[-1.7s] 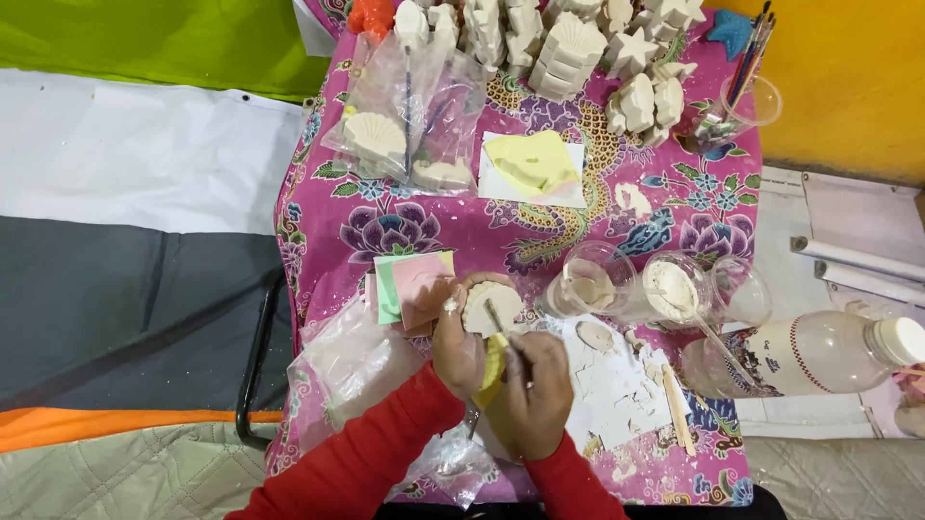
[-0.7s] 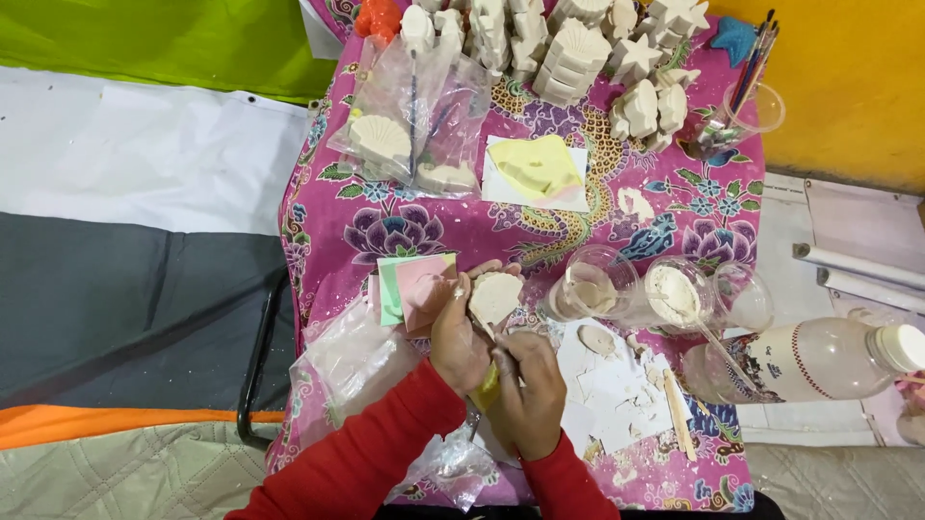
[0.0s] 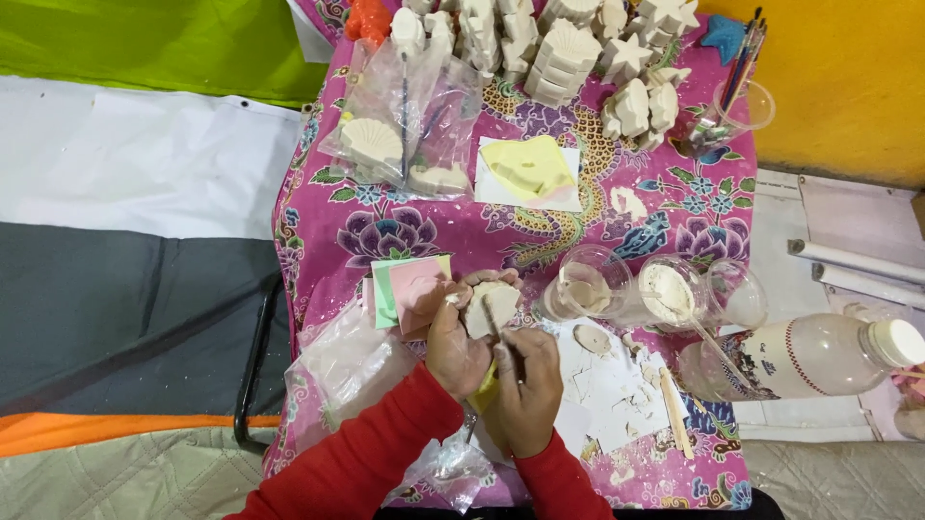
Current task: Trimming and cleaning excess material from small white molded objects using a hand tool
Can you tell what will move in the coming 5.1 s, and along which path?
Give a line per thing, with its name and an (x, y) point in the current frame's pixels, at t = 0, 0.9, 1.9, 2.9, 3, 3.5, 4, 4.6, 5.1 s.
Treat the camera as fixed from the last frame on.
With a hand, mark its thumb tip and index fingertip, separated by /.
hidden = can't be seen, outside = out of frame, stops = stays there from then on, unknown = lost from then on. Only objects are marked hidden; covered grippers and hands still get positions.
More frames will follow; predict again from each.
wooden craft stick: (494, 325) (522, 313) (489, 334) (492, 332) (490, 335) (509, 318) (493, 332) (526, 325) (544, 314)
left hand: (465, 294)/(491, 275) (464, 292)/(486, 280) (469, 287)/(499, 275) (469, 287)/(498, 276) (467, 286)/(494, 272) (465, 281)/(488, 270) (471, 288)/(499, 276) (476, 305)/(505, 288) (479, 309)/(506, 289)
right hand: (497, 350)/(501, 333) (519, 344)/(527, 328) (499, 353)/(500, 335) (498, 351)/(498, 338) (500, 351)/(496, 339) (512, 337)/(517, 322) (500, 350)/(500, 334) (526, 350)/(533, 337) (542, 341)/(547, 326)

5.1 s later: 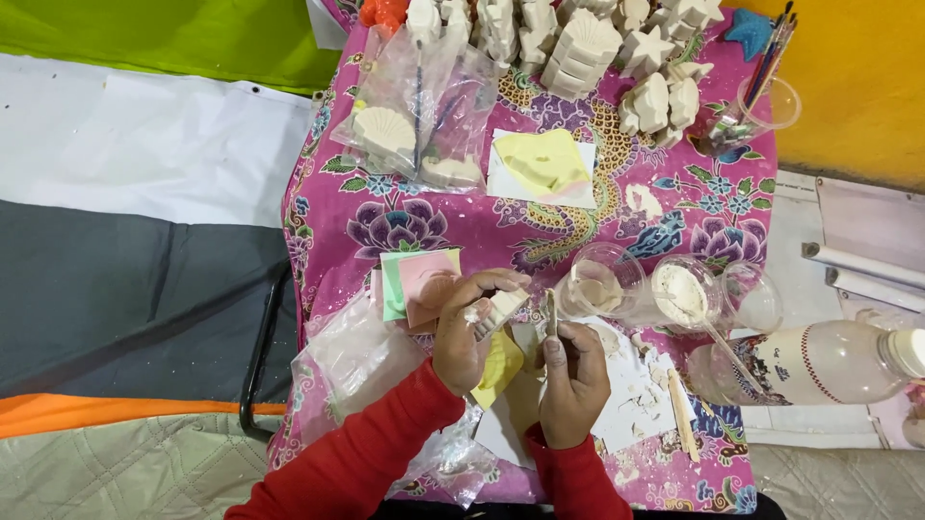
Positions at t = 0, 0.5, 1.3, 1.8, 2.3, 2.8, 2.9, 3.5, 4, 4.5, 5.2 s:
white plaster shell: (500, 311) (508, 318) (506, 314) (508, 304) (508, 299) (506, 303) (509, 305) (529, 306) stops
wooden craft stick: (552, 316) (545, 315) (536, 329) (530, 338) (523, 322) (535, 326) (547, 316) (550, 302) (569, 315) (576, 311) (559, 305)
left hand: (487, 310)/(516, 290) (499, 327)/(508, 277) (495, 321)/(502, 272) (492, 318)/(507, 272) (494, 303)/(517, 273) (494, 292)/(524, 271) (492, 294)/(526, 271) (530, 328)/(531, 271) (532, 333)/(532, 274) (524, 308)/(527, 261) (524, 315)/(536, 273)
right hand: (550, 343)/(555, 328) (548, 343)/(554, 327) (541, 356)/(548, 343) (535, 358)/(540, 346) (530, 349)/(539, 338) (542, 346)/(546, 331) (551, 337)/(557, 322) (563, 329)/(568, 310) (585, 335)/(591, 324) (587, 335)/(596, 321) (570, 333)/(576, 316)

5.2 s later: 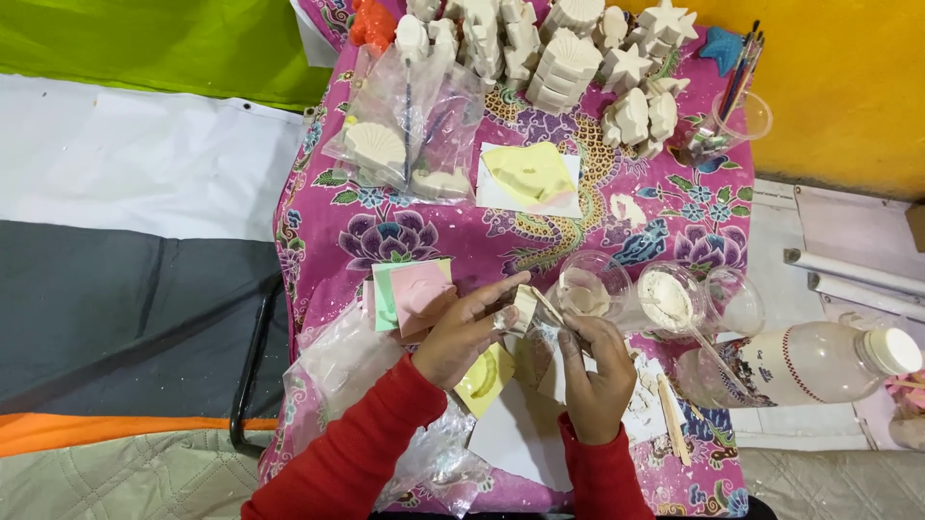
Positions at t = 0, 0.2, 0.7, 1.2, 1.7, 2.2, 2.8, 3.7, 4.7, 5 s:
wooden craft stick: (549, 308) (554, 316) (543, 318) (541, 329) (539, 338) (548, 324) (547, 324) (552, 323) (551, 308) (561, 308)
left hand: (515, 317)/(527, 277) (514, 316)/(524, 273) (515, 318)/(523, 272) (514, 317)/(521, 271) (514, 320)/(523, 273) (521, 324)/(526, 272) (527, 330)/(526, 276) (525, 329)/(525, 278) (511, 344)/(527, 288) (498, 328)/(531, 282)
right hand: (560, 335)/(566, 318) (563, 339)/(571, 325) (564, 340)/(566, 327) (560, 346)/(562, 332) (556, 356)/(558, 340) (562, 346)/(567, 331) (565, 345)/(569, 330) (558, 339)/(559, 324) stops

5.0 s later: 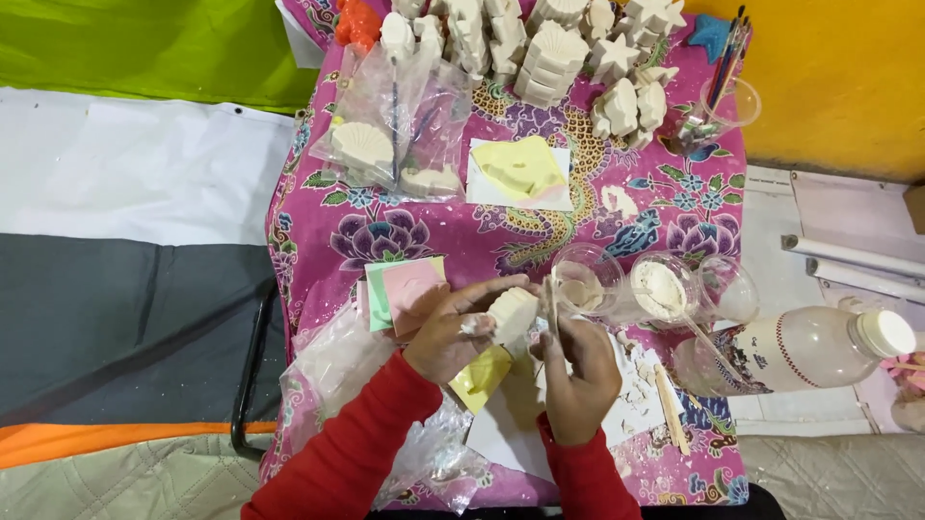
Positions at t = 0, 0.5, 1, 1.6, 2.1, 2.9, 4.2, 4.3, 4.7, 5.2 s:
white plaster shell: (512, 315) (509, 302) (499, 297) (493, 310) (491, 307) (480, 297) (496, 303) stops
wooden craft stick: (552, 305) (521, 310) (494, 327) (511, 328) (477, 333) (480, 330) (528, 301) (513, 303) (498, 316) (493, 329)
left hand: (489, 326)/(522, 279) (482, 304)/(513, 266) (465, 287)/(510, 262) (470, 291)/(510, 279) (466, 283)/(504, 273) (452, 274)/(489, 263) (472, 288)/(497, 267) (474, 289)/(495, 267) (467, 286)/(491, 264) (462, 280)/(498, 266)
right hand: (545, 337)/(557, 319) (523, 340)/(529, 324) (500, 354)/(504, 334) (512, 350)/(515, 336) (494, 357)/(491, 340) (495, 356)/(494, 341) (529, 333)/(530, 313) (516, 336)/(518, 317) (506, 347)/(503, 326) (504, 356)/(501, 339)

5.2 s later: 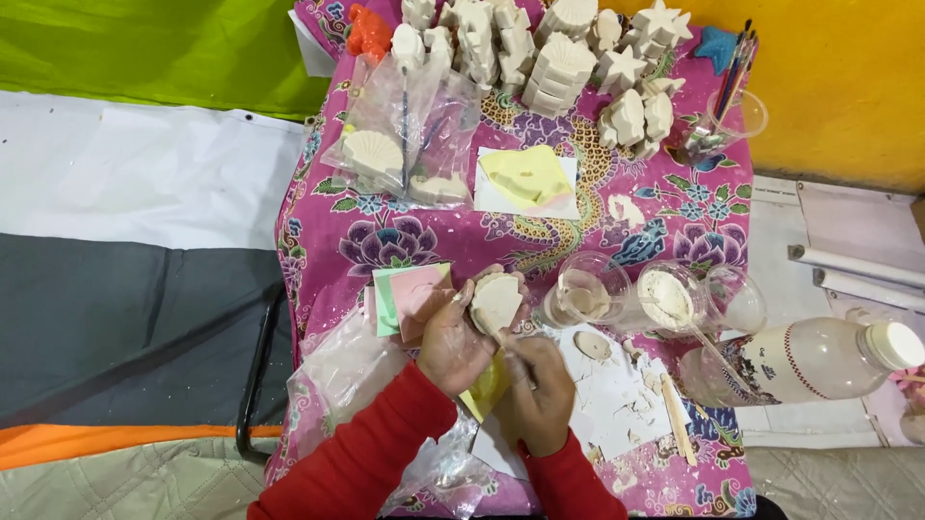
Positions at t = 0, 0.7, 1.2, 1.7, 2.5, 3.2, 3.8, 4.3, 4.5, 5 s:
wooden craft stick: (497, 334) (477, 337) (507, 317) (505, 319) (509, 312) (516, 323) (502, 329) (500, 319) (490, 332) (505, 313)
left hand: (467, 285)/(503, 271) (468, 285)/(496, 271) (467, 284)/(500, 274) (468, 286)/(503, 277) (481, 292)/(500, 298) (480, 296)/(497, 299) (475, 289)/(486, 293) (476, 288)/(484, 299) (476, 288)/(484, 292) (480, 304)/(488, 287)
right hand: (509, 360)/(506, 343) (495, 367)/(492, 350) (519, 346)/(520, 332) (516, 347)/(519, 331) (529, 331)/(523, 316) (533, 340)/(528, 324) (521, 348)/(517, 333) (519, 343)/(520, 328) (511, 354)/(509, 339) (522, 340)/(524, 325)

